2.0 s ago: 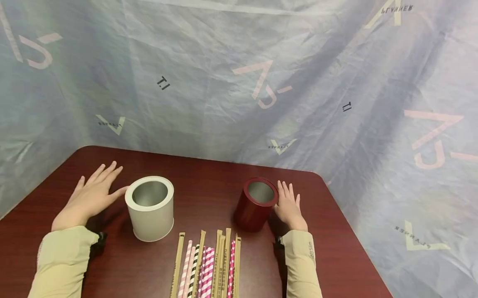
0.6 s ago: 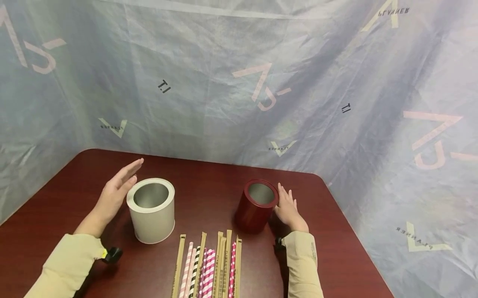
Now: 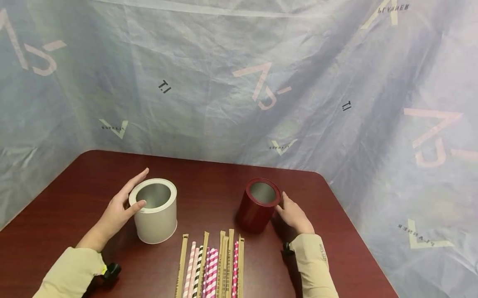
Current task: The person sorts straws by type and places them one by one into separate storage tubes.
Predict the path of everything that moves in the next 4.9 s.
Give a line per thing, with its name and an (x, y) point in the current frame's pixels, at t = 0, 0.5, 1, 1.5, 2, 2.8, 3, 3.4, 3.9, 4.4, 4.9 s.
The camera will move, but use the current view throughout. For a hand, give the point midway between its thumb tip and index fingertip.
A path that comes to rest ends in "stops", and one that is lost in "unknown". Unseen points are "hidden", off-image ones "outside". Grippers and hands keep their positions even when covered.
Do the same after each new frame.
pink polka-dot straw: (235, 271) (235, 271) (235, 271) (235, 271) (235, 271) (231, 275) (231, 275) (232, 273) (233, 262) (233, 251) (230, 222)
right hand: (280, 198) (277, 214) (263, 234) (239, 253) (236, 265) (232, 270) (232, 270) (231, 268) (232, 252) (234, 235) (228, 216)

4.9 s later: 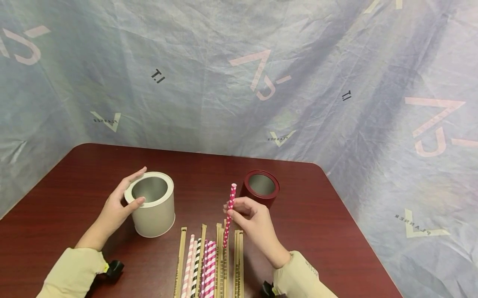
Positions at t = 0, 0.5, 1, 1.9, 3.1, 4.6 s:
pink polka-dot straw: (229, 216) (222, 192) (204, 166) (173, 169) (167, 181) (165, 188)
right hand: (227, 210) (220, 189) (203, 163) (173, 160) (164, 176) (178, 181)

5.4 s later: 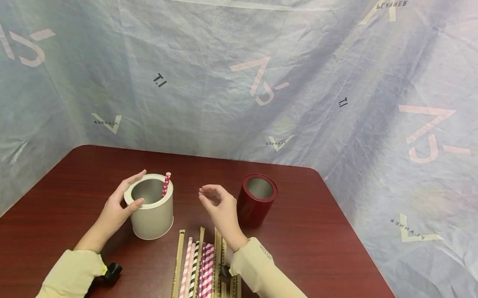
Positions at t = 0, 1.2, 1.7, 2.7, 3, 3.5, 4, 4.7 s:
right hand: (200, 193) (207, 233) (212, 255) (209, 268) (207, 268) (206, 269) (205, 268) (211, 257)

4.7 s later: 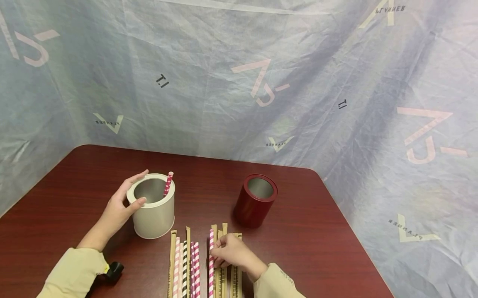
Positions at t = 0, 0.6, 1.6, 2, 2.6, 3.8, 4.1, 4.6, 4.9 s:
magenta and white striped straw: (211, 265) (214, 256) (213, 231) (213, 221) (211, 188) (186, 177) (179, 181) (172, 185) (171, 187)
right hand: (212, 256) (215, 239) (212, 220) (212, 212) (212, 180) (188, 170) (180, 172) (171, 178) (170, 181)

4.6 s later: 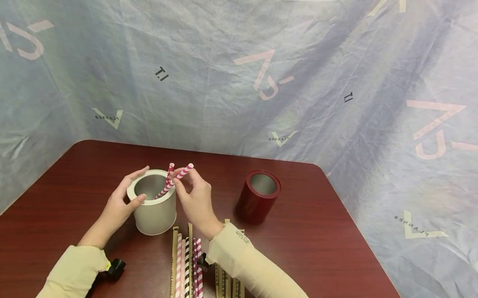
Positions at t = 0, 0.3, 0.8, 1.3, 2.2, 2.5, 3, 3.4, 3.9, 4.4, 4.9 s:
magenta and white striped straw: (173, 182) (172, 184) (166, 190) stops
right hand: (172, 176) (170, 178) (171, 181) (187, 181) (194, 212) (196, 225) (198, 251) (201, 266) (200, 275) (197, 273) (198, 271)

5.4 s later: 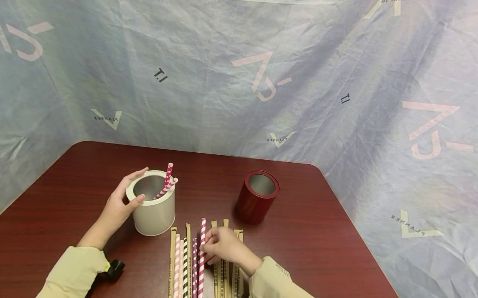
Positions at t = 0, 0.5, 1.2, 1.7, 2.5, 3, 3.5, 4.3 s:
magenta and white striped straw: (202, 257) (203, 251) (209, 238) (211, 229) (212, 207) (208, 188) (196, 184) (176, 183)
right hand: (202, 248) (204, 236) (210, 221) (211, 217) (209, 200) (211, 184) (199, 180) (176, 178)

